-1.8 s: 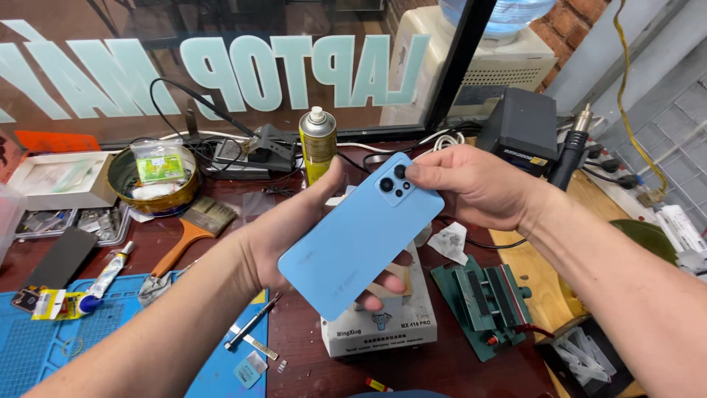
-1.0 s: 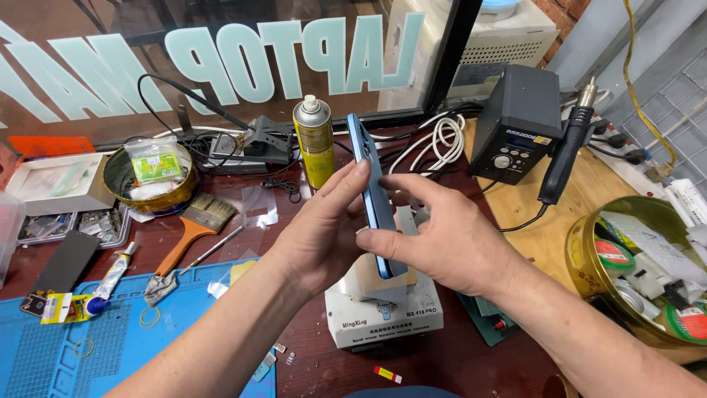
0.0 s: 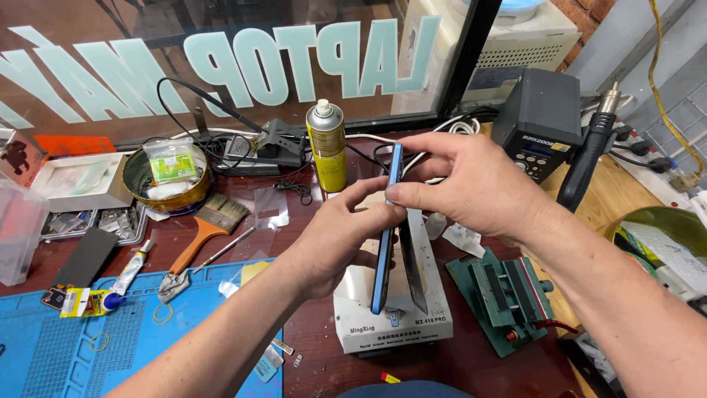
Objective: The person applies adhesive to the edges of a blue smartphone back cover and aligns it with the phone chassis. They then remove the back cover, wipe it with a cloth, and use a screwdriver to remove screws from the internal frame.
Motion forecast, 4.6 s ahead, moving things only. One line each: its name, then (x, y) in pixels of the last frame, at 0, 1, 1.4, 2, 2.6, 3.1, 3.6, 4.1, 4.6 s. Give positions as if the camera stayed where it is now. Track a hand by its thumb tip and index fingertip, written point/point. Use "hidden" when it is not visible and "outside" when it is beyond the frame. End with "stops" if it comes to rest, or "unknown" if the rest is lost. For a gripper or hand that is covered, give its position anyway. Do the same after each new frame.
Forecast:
blue smartphone chassis: (387, 229) (385, 231) (387, 229) (389, 215) (386, 220) (389, 222) (388, 222) (388, 234) (346, 234)
blue phone back cover: (408, 243) (401, 238) (402, 227) (402, 221) (398, 219) (401, 221) (400, 218) (408, 228) (347, 220)
left hand: (401, 211)/(398, 185) (394, 231)/(391, 174) (392, 232)/(390, 169) (402, 228)/(391, 148) (396, 239)/(401, 154) (400, 245)/(397, 158) (398, 243)/(397, 157) (388, 224)/(415, 181) (336, 180)/(396, 200)
right hand: (395, 192)/(395, 147) (383, 171)/(394, 160) (399, 163)/(393, 166) (398, 161)/(397, 178) (405, 158)/(402, 150) (407, 166)/(397, 163) (410, 166)/(399, 158) (415, 146)/(407, 156) (414, 226)/(391, 186)

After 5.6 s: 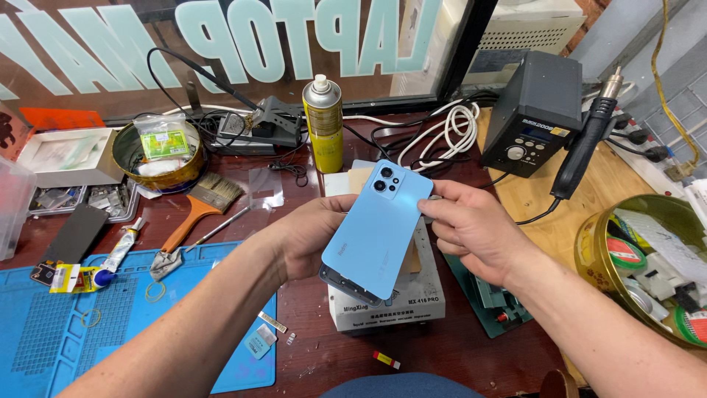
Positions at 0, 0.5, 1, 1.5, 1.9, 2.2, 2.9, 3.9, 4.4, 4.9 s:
blue smartphone chassis: (372, 239) (360, 245) (351, 245) (353, 240) (352, 241) (353, 240) (355, 238) (352, 240) stops
blue phone back cover: (377, 229) (359, 224) (352, 235) (352, 234) (351, 234) (351, 235) (354, 234) (351, 235) stops
small translucent squeeze bottle: hidden (436, 205) (445, 179) (430, 188) (432, 206) (431, 204) (435, 196) (428, 173) (446, 188) (441, 202)
left hand: (375, 218)/(394, 210) (343, 215)/(364, 222) (331, 226)/(340, 223) (331, 228)/(341, 219) (330, 226)/(342, 218) (321, 223)/(344, 220) (319, 222)/(341, 221) (318, 224)/(338, 221) (319, 223)/(341, 223) (315, 228)/(337, 225)
right hand: (427, 200)/(410, 193) (437, 222)/(453, 196) (442, 191)/(443, 166) (432, 205)/(426, 178) (427, 221)/(425, 198) (425, 217)/(422, 192) (431, 209)/(426, 185) (423, 184)/(418, 165) (438, 197)/(436, 182) (430, 211)/(434, 201)

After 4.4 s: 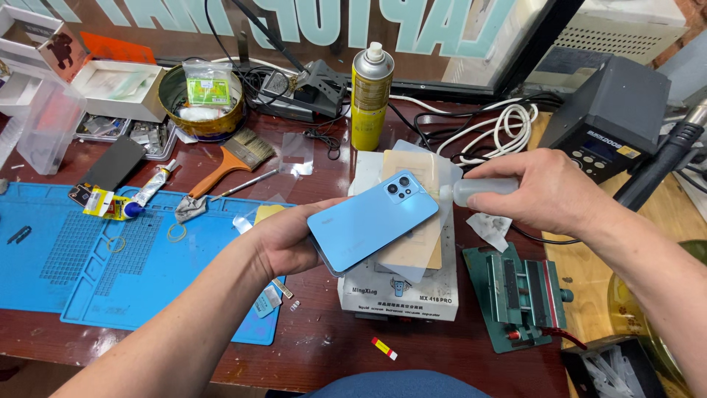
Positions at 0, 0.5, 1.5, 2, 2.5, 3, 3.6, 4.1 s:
blue smartphone chassis: (372, 224) (367, 225) (362, 219) (366, 208) (378, 180) (358, 166) (360, 185) (381, 189)
blue phone back cover: (372, 220) (367, 221) (363, 209) (368, 189) (381, 163) (362, 146) (368, 164) (390, 179)
small translucent squeeze bottle: (483, 191) (475, 205) (548, 189) (489, 188) (465, 205) (460, 208) (460, 208) hidden
left hand: (342, 200)/(363, 205) (337, 205)/(359, 206) (333, 190)/(348, 202) (332, 175)/(346, 179) (329, 148)/(349, 153) (318, 128)/(341, 134) (335, 130)/(356, 143) (371, 94)/(374, 116)
right hand: (472, 200)/(473, 183) (460, 212)/(466, 202) (573, 178)/(540, 182) (486, 191)/(485, 188) (471, 220)/(476, 196) (485, 208)/(476, 203) (414, 229)/(432, 142) (384, 207)/(386, 180)

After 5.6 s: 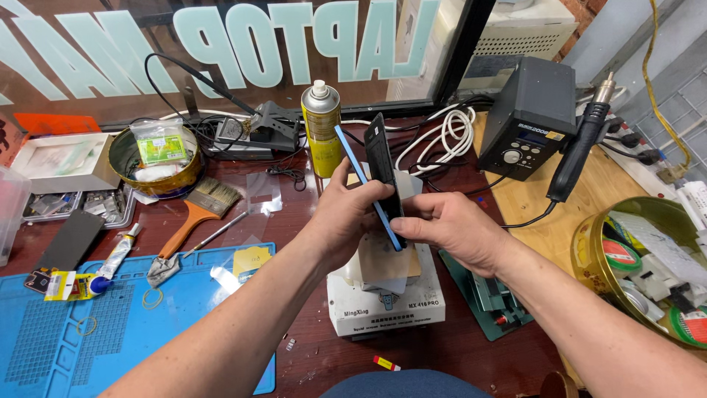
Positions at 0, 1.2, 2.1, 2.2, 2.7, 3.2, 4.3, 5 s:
blue phone back cover: (383, 175) (382, 177) (392, 182) (391, 181) (393, 180) (396, 179) (392, 176) (403, 160)
left hand: (388, 189)/(361, 153) (383, 195)/(359, 160) (381, 199)/(348, 163) (380, 199)/(347, 163) (380, 198)/(351, 161) (379, 197)/(357, 162) (378, 197)/(365, 166) (364, 171)/(371, 169)
right hand: (398, 226)/(386, 218) (400, 240)/(388, 216) (409, 238)/(395, 229) (409, 238)/(395, 229) (410, 237)/(396, 229) (410, 235)/(396, 226) (414, 226)/(396, 217) (444, 185)/(426, 193)

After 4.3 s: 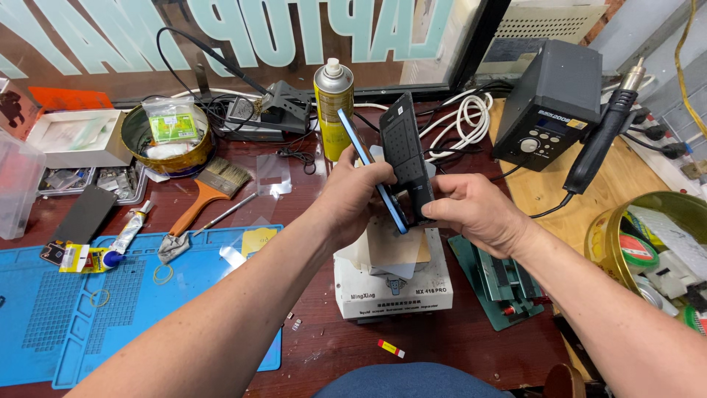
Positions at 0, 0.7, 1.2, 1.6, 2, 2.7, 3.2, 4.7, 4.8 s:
blue smartphone chassis: (372, 172) (370, 169) (367, 170) (388, 211) (392, 215) (378, 238) stops
blue phone back cover: (407, 157) (419, 141) (483, 117) (479, 114) (470, 118) (441, 132) (353, 170) (190, 156) (191, 156)
left hand: (391, 177)/(379, 146) (378, 151)/(385, 149) (367, 158)/(374, 156) (396, 201)/(398, 190) (399, 207)/(385, 193) (342, 123)/(353, 127) (276, 139)/(283, 140) (151, 165)/(187, 168) (150, 166)/(187, 167)
right hand: (427, 209)/(408, 200) (461, 168)/(441, 175) (520, 148)/(506, 149) (517, 156)/(498, 154) (511, 157)/(489, 154) (514, 137)/(482, 124) (423, 147)/(408, 144) (231, 184)/(225, 186) (232, 184)/(226, 187)

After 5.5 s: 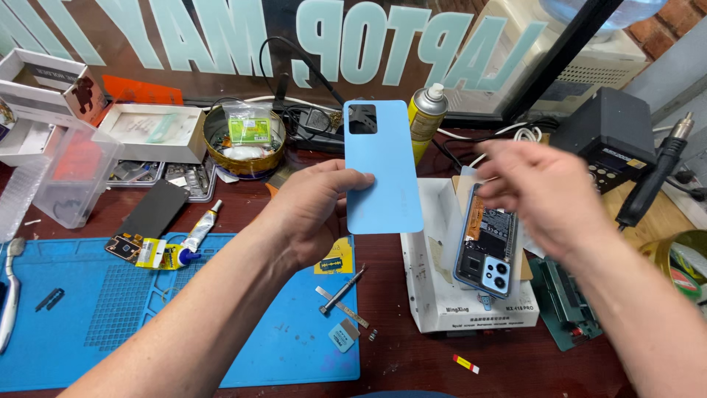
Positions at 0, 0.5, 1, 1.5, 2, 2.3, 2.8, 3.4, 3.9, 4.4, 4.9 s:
blue phone back cover: (382, 167) (458, 181) (477, 207) (450, 194) (442, 186) (438, 182) (421, 163) (389, 142) (364, 127) (325, 148) (311, 168)
crumpled white cloth: hidden (539, 221) (466, 181) (475, 82) (489, 103) (478, 100) (456, 109) (415, 193) (426, 189) (411, 196) (490, 135)
left hand: (373, 178)/(378, 172) (453, 183)/(465, 173) (478, 195)/(490, 178) (447, 195)/(466, 177) (439, 188)/(458, 169) (434, 186)/(454, 166) (415, 159)/(436, 144) (362, 123)/(396, 125) (338, 123)/(361, 121) (282, 109)/(363, 102) (270, 128)/(338, 145)
right hand: (505, 163)/(491, 160) (545, 226)/(554, 221) (481, 180)/(479, 174) (488, 69)/(487, 67) (504, 94)/(502, 78) (486, 99)/(488, 93) (456, 119)/(454, 117) (433, 203)/(430, 196) (436, 174)/(425, 169) (417, 182)/(404, 165) (513, 128)/(503, 112)

